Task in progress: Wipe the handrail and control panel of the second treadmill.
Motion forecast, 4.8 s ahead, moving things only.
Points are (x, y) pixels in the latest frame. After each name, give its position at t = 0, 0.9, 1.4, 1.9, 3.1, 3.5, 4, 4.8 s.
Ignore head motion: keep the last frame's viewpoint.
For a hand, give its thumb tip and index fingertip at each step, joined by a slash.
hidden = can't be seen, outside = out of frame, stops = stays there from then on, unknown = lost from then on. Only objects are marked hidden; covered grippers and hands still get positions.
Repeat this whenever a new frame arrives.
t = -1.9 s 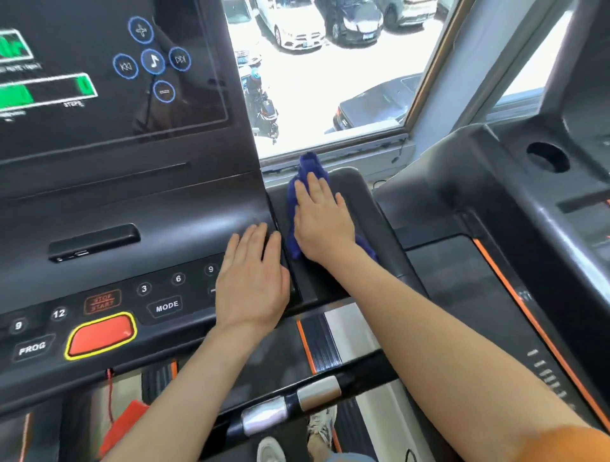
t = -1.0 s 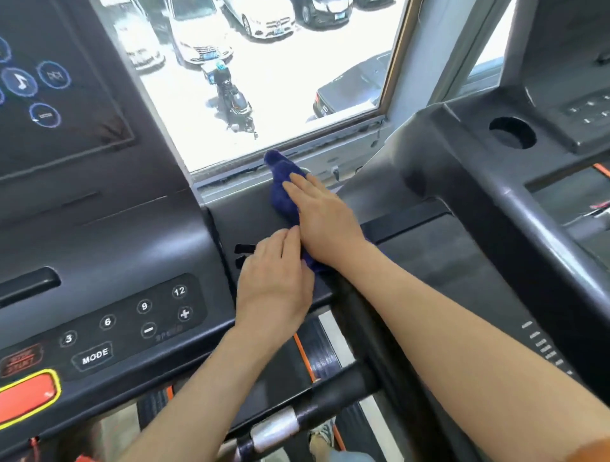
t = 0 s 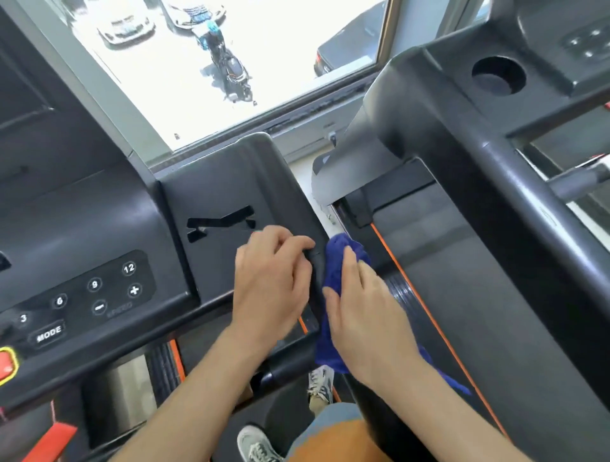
blue cleaning cloth: (343, 300) (313, 319) (335, 367) (321, 321) (359, 411) (336, 340) (362, 404) (359, 371)
left hand: (296, 252)/(307, 242) (277, 359)/(282, 344) (276, 337)/(266, 347) (263, 334)/(260, 346) (282, 345)/(275, 350) (284, 337)/(272, 346) (281, 340)/(268, 351) (262, 361)/(268, 357)
right hand: (324, 288)/(346, 255) (283, 314)/(344, 251) (325, 363)/(374, 320) (309, 320)/(355, 264) (353, 423)/(402, 349) (329, 355)/(362, 273) (361, 411)/(401, 337) (346, 391)/(375, 331)

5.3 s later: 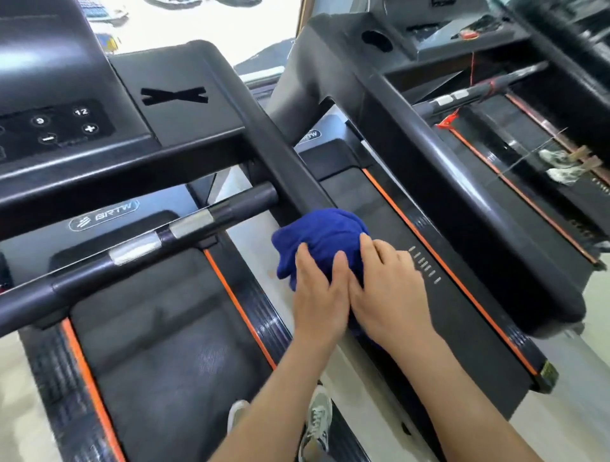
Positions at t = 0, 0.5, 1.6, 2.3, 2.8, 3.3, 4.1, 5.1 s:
blue cleaning cloth: (322, 250) (315, 226) (361, 281) (396, 321) (359, 295) (448, 406) (429, 382) (465, 418)
left hand: (339, 253)/(307, 241) (329, 232)/(298, 225) (358, 228)/(361, 226) (380, 277)/(366, 246) (352, 369)/(362, 307) (455, 415)/(464, 382) (434, 395)/(444, 363) (472, 416)/(450, 378)
right hand: (347, 265)/(363, 238) (322, 218)/(331, 198) (364, 249)/(351, 234) (379, 275)/(374, 238) (361, 287)/(385, 245) (446, 452)/(459, 391) (417, 407)/(454, 344) (466, 394)/(476, 390)

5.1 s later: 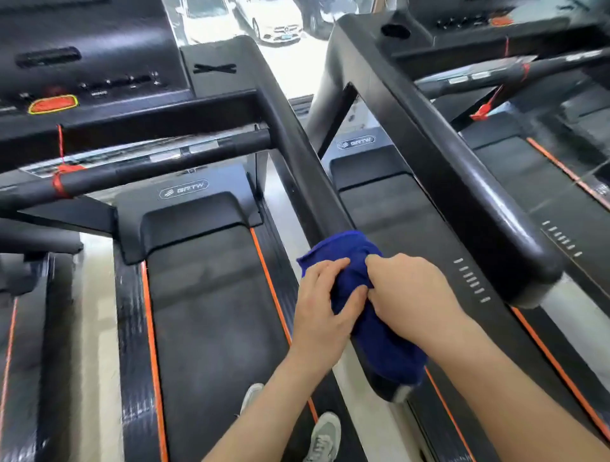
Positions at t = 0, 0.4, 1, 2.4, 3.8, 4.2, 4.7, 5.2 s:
blue cleaning cloth: (360, 295) (358, 289) (311, 216) (350, 263) (319, 170) (291, 111) (286, 105) (332, 194)
left hand: (361, 289)/(356, 265) (320, 262)/(312, 263) (320, 219)/(311, 217) (365, 262)/(331, 239) (295, 121)/(304, 111) (296, 122)/(304, 111) (295, 124)/(305, 109) (294, 122)/(303, 120)
right hand: (367, 279)/(374, 275) (374, 252)/(367, 234) (297, 202)/(305, 161) (372, 263)/(351, 275) (310, 160)/(309, 139) (283, 88)/(277, 92) (283, 85)/(279, 87) (323, 170)/(314, 164)

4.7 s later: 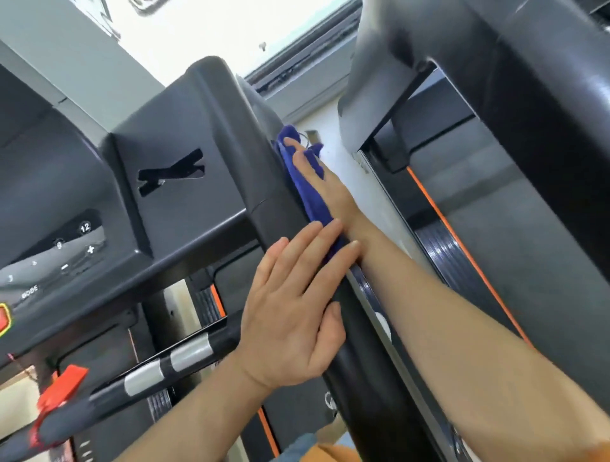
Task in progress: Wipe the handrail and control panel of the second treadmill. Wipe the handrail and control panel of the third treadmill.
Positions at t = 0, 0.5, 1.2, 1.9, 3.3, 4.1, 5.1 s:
blue cleaning cloth: (309, 186) (439, 448) outside outside outside outside hidden
left hand: (334, 295)/(350, 237) (331, 294)/(349, 258) (231, 443)/(244, 401) outside outside outside unknown
right hand: (295, 158)/(288, 145) (410, 372)/(388, 342) outside/(289, 447) outside outside outside unknown

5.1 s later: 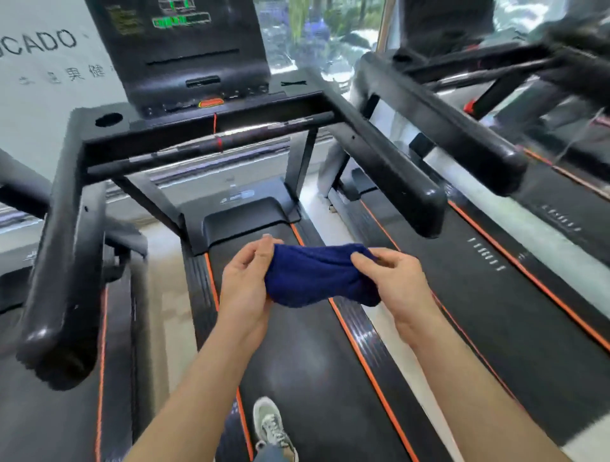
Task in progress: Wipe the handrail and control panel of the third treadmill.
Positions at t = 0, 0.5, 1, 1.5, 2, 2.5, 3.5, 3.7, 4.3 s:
blue cleaning cloth: (319, 274) (405, 239) (494, 196) (576, 162) (554, 143) (537, 126) (489, 155) (499, 141) (453, 117)
left hand: (274, 237)/(284, 245) (442, 193)/(441, 203) (511, 162)/(515, 161) (540, 119)/(547, 115) (529, 129)/(527, 147) (519, 118)/(521, 128) (463, 173)/(467, 181) (489, 153)/(487, 148) (454, 107)/(439, 112)
right hand: (351, 258)/(348, 259) (424, 234)/(413, 208) (498, 193)/(495, 182) (593, 169)/(598, 174) (570, 117)/(558, 128) (550, 118)/(539, 106) (504, 144)/(501, 135) (494, 155)/(497, 129) (449, 131)/(449, 100)

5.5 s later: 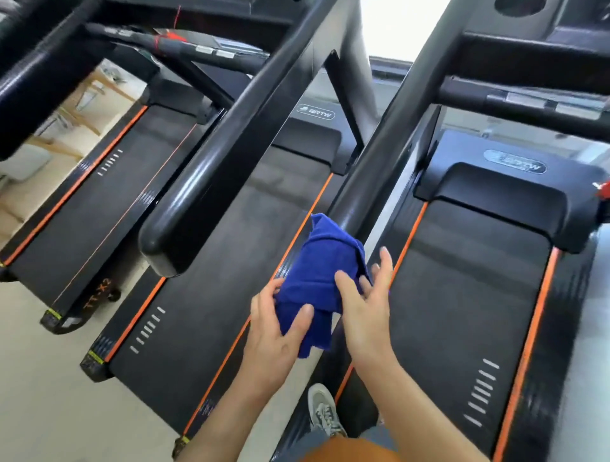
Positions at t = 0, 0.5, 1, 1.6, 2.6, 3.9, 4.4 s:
blue cleaning cloth: (319, 278) (342, 224) (387, 145) (420, 93) (328, 257) (433, 169) (439, 116)
left hand: (316, 308)/(293, 275) (357, 264)/(329, 202) (395, 179)/(369, 122) (441, 109)/(418, 86) (314, 312)/(316, 240) (374, 157)/(363, 148) (398, 106)/(392, 113)
right hand: (333, 272)/(375, 242) (333, 189)/(399, 160) (382, 107)/(430, 60) (432, 99)/(438, 96) (340, 268)/(347, 239) (399, 145)/(414, 141) (400, 93)/(397, 96)

